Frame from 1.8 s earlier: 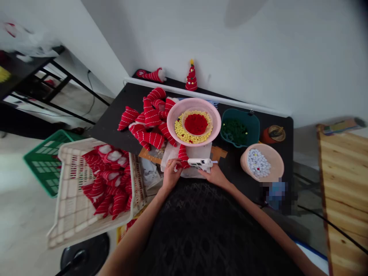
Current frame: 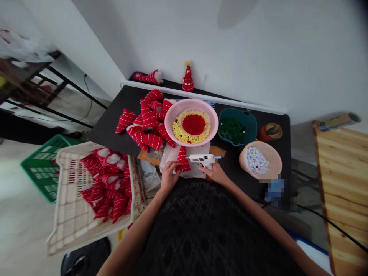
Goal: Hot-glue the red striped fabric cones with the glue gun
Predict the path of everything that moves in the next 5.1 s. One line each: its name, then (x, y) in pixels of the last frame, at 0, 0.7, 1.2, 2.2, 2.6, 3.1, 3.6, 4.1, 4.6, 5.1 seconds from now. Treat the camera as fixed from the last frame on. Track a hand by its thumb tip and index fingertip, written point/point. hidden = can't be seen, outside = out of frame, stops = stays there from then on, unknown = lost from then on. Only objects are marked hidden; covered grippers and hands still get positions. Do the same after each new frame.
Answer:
white hot glue gun: (204, 159) (200, 160) (200, 160) (199, 156) (198, 156) (199, 156) (199, 156) (199, 153) stops
left hand: (181, 168)/(181, 165) (180, 169)/(181, 158) (181, 169)/(182, 158) (180, 169)/(184, 160) stops
right hand: (200, 168)/(200, 168) (197, 167)/(194, 163) (197, 167)/(195, 164) (196, 164)/(195, 163) (195, 164)/(193, 160) (195, 164)/(194, 161) (195, 164)/(194, 161) (196, 160)/(196, 163) (194, 160)/(192, 158) (193, 160)/(193, 157)

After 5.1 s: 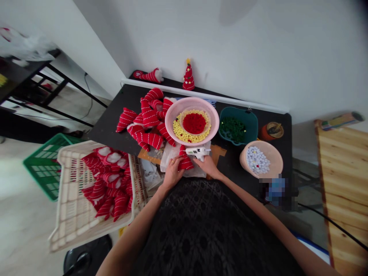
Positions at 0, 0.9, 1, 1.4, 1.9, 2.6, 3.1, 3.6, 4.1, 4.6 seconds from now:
left hand: (182, 168)/(185, 159) (181, 168)/(185, 160) (182, 169)/(185, 161) (187, 168)/(182, 153) (183, 160)/(183, 154) stops

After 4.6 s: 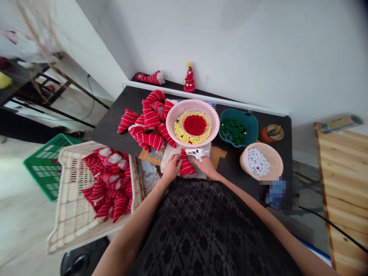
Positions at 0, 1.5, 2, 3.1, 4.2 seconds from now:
white hot glue gun: (196, 153) (206, 156) (207, 158) (205, 165) (203, 165)
left hand: (183, 160)/(182, 155) (183, 163)/(181, 155) (179, 168)/(182, 159) (183, 166)/(183, 165) (184, 166)/(183, 167)
right hand: (192, 158)/(193, 157) (200, 161)/(201, 161) (203, 165)/(202, 166) (202, 174)/(202, 174) (200, 173)/(198, 169)

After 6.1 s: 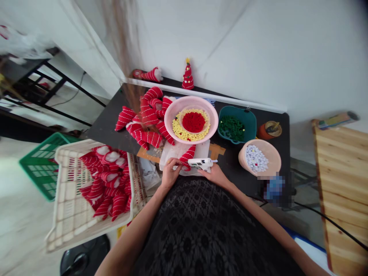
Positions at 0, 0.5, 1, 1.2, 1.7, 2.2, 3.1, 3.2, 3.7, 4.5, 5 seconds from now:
white hot glue gun: (202, 163) (209, 160) (204, 160) stops

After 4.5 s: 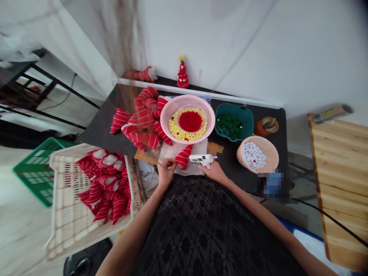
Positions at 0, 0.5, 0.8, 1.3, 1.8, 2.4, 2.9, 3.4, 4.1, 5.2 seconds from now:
white hot glue gun: (203, 159) (203, 159) (204, 160) (205, 158) (205, 154) (203, 155) (203, 155) (204, 155) (208, 154) (210, 157)
right hand: (199, 166)/(198, 164) (199, 167)/(199, 164) (200, 167)/(199, 164) (201, 166)/(202, 168) (200, 162)/(203, 166) (199, 162)/(199, 163) (200, 162)/(199, 161) (200, 162)/(201, 163) (203, 161)/(205, 165) (206, 164)/(206, 165)

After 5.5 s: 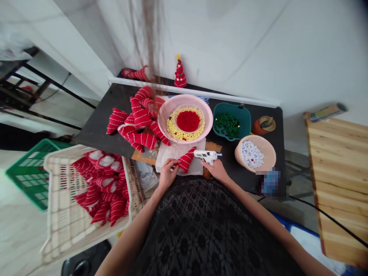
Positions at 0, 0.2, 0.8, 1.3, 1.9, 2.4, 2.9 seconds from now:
white hot glue gun: (207, 156) (207, 156) (206, 156) (206, 156) (207, 155) (211, 153) (222, 152)
right hand: (202, 163)/(204, 165) (201, 163)/(204, 165) (201, 161)/(204, 164) (202, 161)/(204, 163) (201, 162)/(205, 165) (204, 158)/(206, 166) (212, 157)/(210, 162)

